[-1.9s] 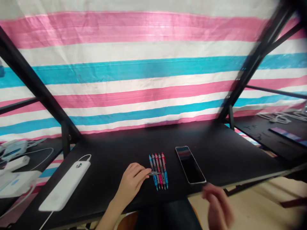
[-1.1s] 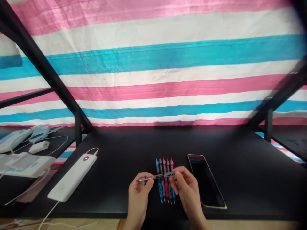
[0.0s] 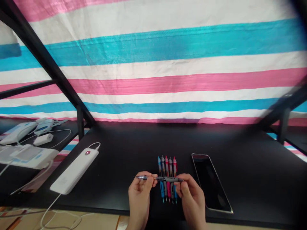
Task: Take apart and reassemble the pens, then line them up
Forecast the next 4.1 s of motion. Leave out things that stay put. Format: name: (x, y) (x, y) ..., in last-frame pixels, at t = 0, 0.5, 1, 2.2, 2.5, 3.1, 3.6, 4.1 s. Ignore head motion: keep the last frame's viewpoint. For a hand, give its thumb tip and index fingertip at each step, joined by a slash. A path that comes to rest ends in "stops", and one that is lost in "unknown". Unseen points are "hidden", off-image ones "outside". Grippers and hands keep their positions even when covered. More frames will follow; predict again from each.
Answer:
gray retractable gel pen: (159, 178) (158, 177) (158, 178) (157, 177) (158, 176) (153, 176) (157, 178) (158, 180)
left hand: (152, 175)/(150, 176) (152, 175)/(150, 175) (151, 175)/(150, 175) (150, 175)/(149, 174) (147, 174)/(146, 174) (142, 173)/(142, 174) (148, 174)/(148, 176) (150, 176)/(149, 176)
right hand: (179, 181)/(177, 179) (178, 177)/(175, 179) (180, 176)/(178, 179) (177, 179)/(176, 174) (185, 177)/(183, 176) (192, 178)/(190, 177) (183, 180)/(181, 177) (180, 181)/(176, 196)

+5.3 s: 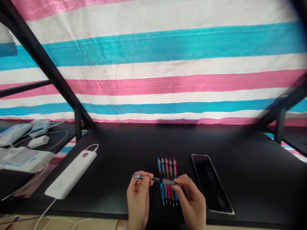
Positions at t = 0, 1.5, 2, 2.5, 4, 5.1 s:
gray retractable gel pen: (155, 180) (153, 183) (157, 188) (143, 193) (127, 207) (122, 191)
left hand: (147, 176)/(146, 175) (145, 175)/(146, 169) (148, 169)/(140, 154) (139, 162)/(134, 153) (138, 162)/(137, 152) (129, 167)/(129, 160)
right hand: (175, 185)/(174, 185) (171, 186)/(169, 197) (172, 186)/(171, 201) (181, 183)/(173, 195) (179, 184)/(176, 196) (182, 184)/(179, 196)

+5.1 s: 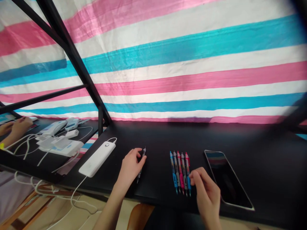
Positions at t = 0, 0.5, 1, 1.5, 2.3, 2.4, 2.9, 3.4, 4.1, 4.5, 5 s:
gray retractable gel pen: (141, 165) (143, 163) (143, 162) (145, 160) stops
blue retractable gel pen: (174, 172) (174, 172) (174, 172) (171, 171) (172, 168) (172, 166) (171, 166) stops
left hand: (144, 156)/(143, 151) (143, 162)/(145, 157) (143, 161)/(144, 158) (165, 170)/(172, 167) (164, 165)/(175, 165) (165, 164)/(170, 162) (165, 162)/(160, 160) (165, 162)/(160, 160) (162, 161)/(158, 160) stops
right hand: (194, 172)/(192, 183) (194, 171)/(192, 183) (195, 171)/(193, 184) (199, 170)/(195, 182) (189, 169)/(187, 180) (193, 168)/(192, 181) (191, 169)/(190, 179) (189, 170)/(188, 180) (190, 167)/(188, 170) (191, 168)/(187, 167) (190, 166)/(188, 175)

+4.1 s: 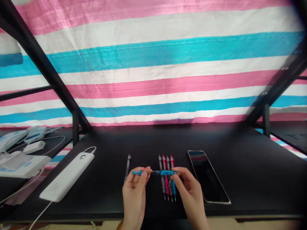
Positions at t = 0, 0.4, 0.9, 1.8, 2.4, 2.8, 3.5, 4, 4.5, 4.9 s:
left hand: (146, 170)/(142, 169) (146, 170)/(142, 169) (146, 170)/(142, 169) (145, 170)/(141, 170) (140, 171)/(138, 171) (140, 171)/(137, 171) (150, 172)/(146, 172) (147, 170)/(143, 171) stops
right hand: (174, 172)/(172, 175) (175, 172)/(172, 171) (174, 171)/(173, 181) (175, 173)/(173, 170) (188, 170)/(185, 173) (190, 171)/(187, 174) (173, 178)/(176, 178) (176, 177)/(175, 169) (172, 177)/(173, 175) (172, 177)/(171, 178)

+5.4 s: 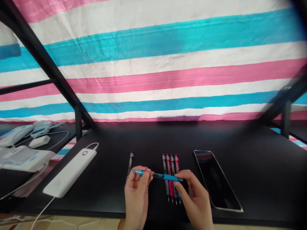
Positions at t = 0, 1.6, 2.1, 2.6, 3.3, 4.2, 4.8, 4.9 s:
blue retractable gel pen: (157, 175) (145, 182) (143, 180) (139, 176) (130, 174) (133, 168) stops
gray retractable gel pen: (166, 177) (166, 177) (166, 177) (166, 177) (166, 177) (163, 178) (160, 176) (159, 174)
left hand: (148, 170)/(145, 170) (140, 161)/(137, 154) (143, 158)/(141, 151) (139, 155)/(136, 147) (137, 158)/(138, 149) (160, 180)/(166, 180) (154, 175)/(163, 175) (155, 176)/(160, 174)
right hand: (176, 180)/(176, 177) (183, 181)/(183, 192) (183, 181)/(183, 191) (183, 181)/(183, 190) (182, 181)/(183, 189) (188, 176)/(184, 184) (176, 178)/(173, 180) (178, 177)/(175, 179)

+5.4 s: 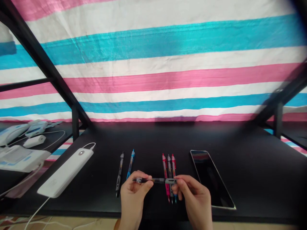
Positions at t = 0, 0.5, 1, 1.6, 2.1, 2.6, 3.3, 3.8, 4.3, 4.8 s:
gray retractable gel pen: (156, 181) (154, 177) (154, 178) (153, 177) (152, 178) (153, 180) (153, 179) (152, 177) (150, 177) (153, 179)
left hand: (152, 180)/(146, 179) (148, 174)/(145, 176) (146, 174)/(143, 174) (145, 175)/(142, 175) (145, 174)/(143, 175) (145, 176)/(142, 177) (144, 175)/(142, 176) (140, 172)/(139, 174) (139, 172)/(137, 174) (143, 173)/(140, 176)
right hand: (177, 177)/(173, 179) (177, 179)/(176, 177) (177, 176)/(174, 178) (177, 176)/(175, 181) (179, 176)/(175, 180) (178, 175)/(175, 185) (176, 177)/(175, 180) (190, 175)/(189, 181) (193, 177)/(193, 182) (192, 178)/(191, 184)

